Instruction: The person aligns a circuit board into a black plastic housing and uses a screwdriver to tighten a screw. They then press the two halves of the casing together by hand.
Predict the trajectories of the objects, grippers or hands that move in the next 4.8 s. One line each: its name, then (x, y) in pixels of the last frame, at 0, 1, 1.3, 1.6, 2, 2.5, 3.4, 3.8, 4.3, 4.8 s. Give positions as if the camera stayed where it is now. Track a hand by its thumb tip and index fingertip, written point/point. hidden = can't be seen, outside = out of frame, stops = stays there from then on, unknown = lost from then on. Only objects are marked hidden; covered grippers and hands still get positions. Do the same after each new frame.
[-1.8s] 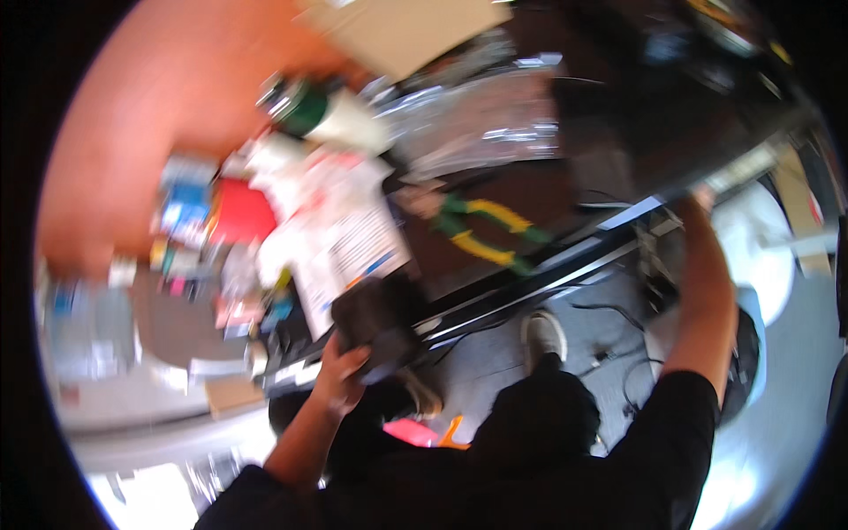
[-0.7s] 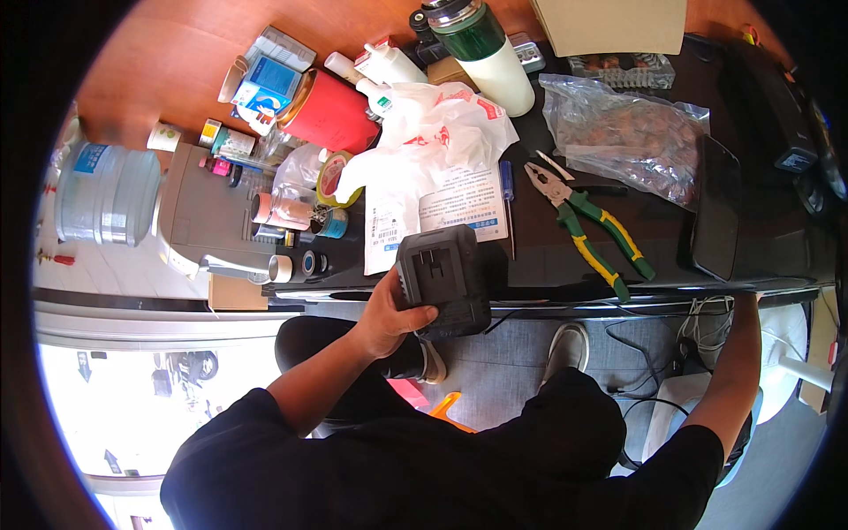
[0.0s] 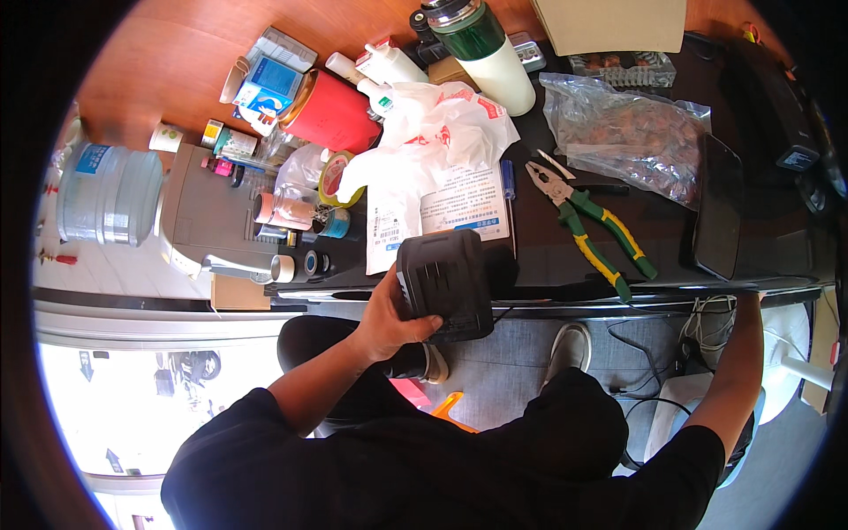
black plastic charger cover: (441, 285) (441, 285) (441, 286) (442, 281) (441, 282) (421, 277) (435, 278) (438, 282) (437, 279) (422, 270)
right hand: (731, 260)/(736, 259) (725, 254)/(733, 253) (724, 253)/(732, 251) (724, 253)/(733, 251) (723, 250)/(732, 247) (733, 248)/(744, 240) (736, 271)/(736, 273) (731, 263)/(731, 265) stops

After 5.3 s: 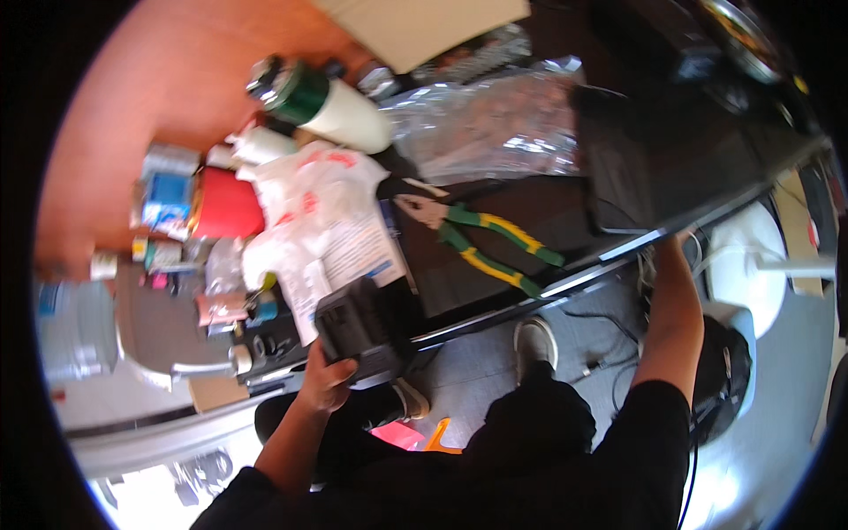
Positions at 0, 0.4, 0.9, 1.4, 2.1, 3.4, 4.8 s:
black plastic charger cover: (351, 333) (360, 333) (362, 333) (363, 335) (364, 336) (378, 336) (216, 382)
black charger housing with green circuit board: (380, 327) (388, 326) (389, 325) (390, 327) (389, 327) (389, 333) (217, 381)
black power cord: (431, 358) (431, 358) (431, 358) (431, 358) (431, 358) (541, 332) (285, 495)
left hand: (357, 365)/(358, 318) (362, 368)/(363, 318) (364, 369)/(363, 318) (363, 370)/(364, 319) (364, 369)/(364, 318) (374, 371)/(366, 306) (230, 417)/(208, 354)
right hand: (669, 195)/(667, 199) (662, 192)/(662, 196) (659, 191)/(659, 195) (655, 192)/(657, 195) (654, 193)/(658, 195) (680, 228)/(691, 224) (359, 437)/(350, 427)

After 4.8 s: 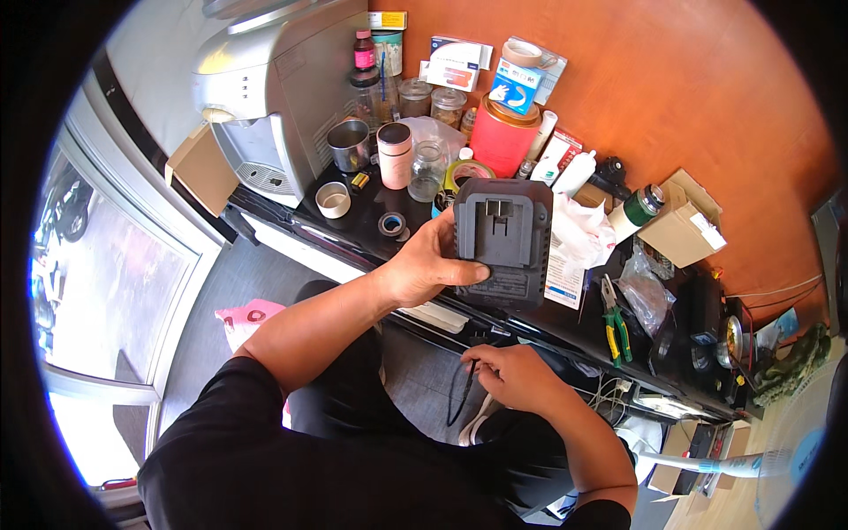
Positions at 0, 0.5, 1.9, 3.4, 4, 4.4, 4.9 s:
black plastic charger cover: (501, 241) (497, 234) (501, 296) (508, 308) (504, 311) (511, 304) (510, 299)
black charger housing with green circuit board: (514, 246) (512, 239) (524, 297) (532, 313) (528, 316) (543, 318) (538, 312)
black power cord: (461, 388) (453, 396) (455, 357) stops
left hand: (486, 277)/(495, 213) (483, 268)/(491, 208) (511, 338)/(500, 275) (527, 338)/(513, 284) (524, 340)/(511, 286) (527, 331)/(514, 281) (523, 339)/(506, 269)
right hand: (483, 373)/(467, 361) (464, 393)/(455, 387) (498, 305)/(537, 289) (525, 318)/(524, 295) (521, 319)/(524, 300) (545, 319)/(530, 301) (535, 316)/(532, 296)

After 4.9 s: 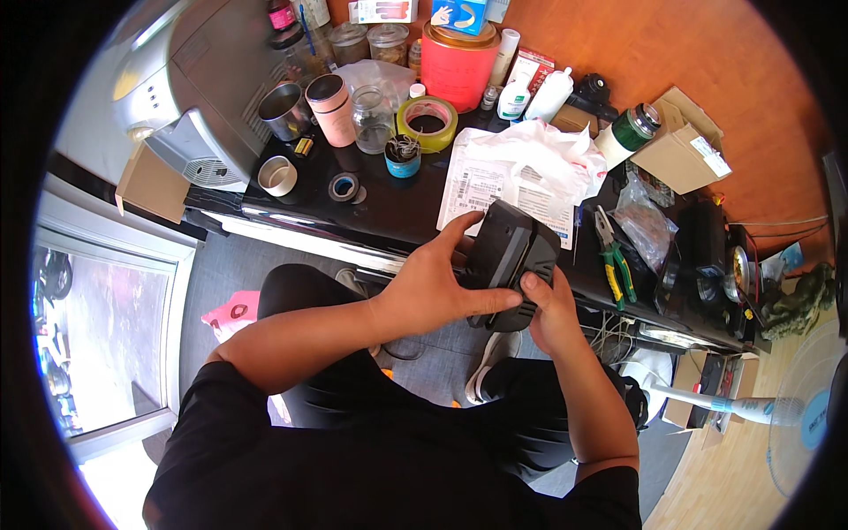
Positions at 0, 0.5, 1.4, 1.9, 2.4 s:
black plastic charger cover: (488, 257) (493, 251) (470, 237) (453, 189) (426, 165)
black charger housing with green circuit board: (523, 266) (522, 276) (514, 274) (531, 290) (554, 282)
black power cord: (404, 356) (404, 356) (449, 323) (463, 332) (494, 297)
left hand: (508, 305)/(479, 219) (511, 274)/(475, 229) (480, 218)/(481, 224) (445, 172)/(475, 183) (425, 165)/(425, 155)
right hand: (519, 274)/(515, 245) (533, 264)/(516, 246) (565, 262)/(517, 245) (587, 280)/(521, 239) (604, 287)/(548, 241)

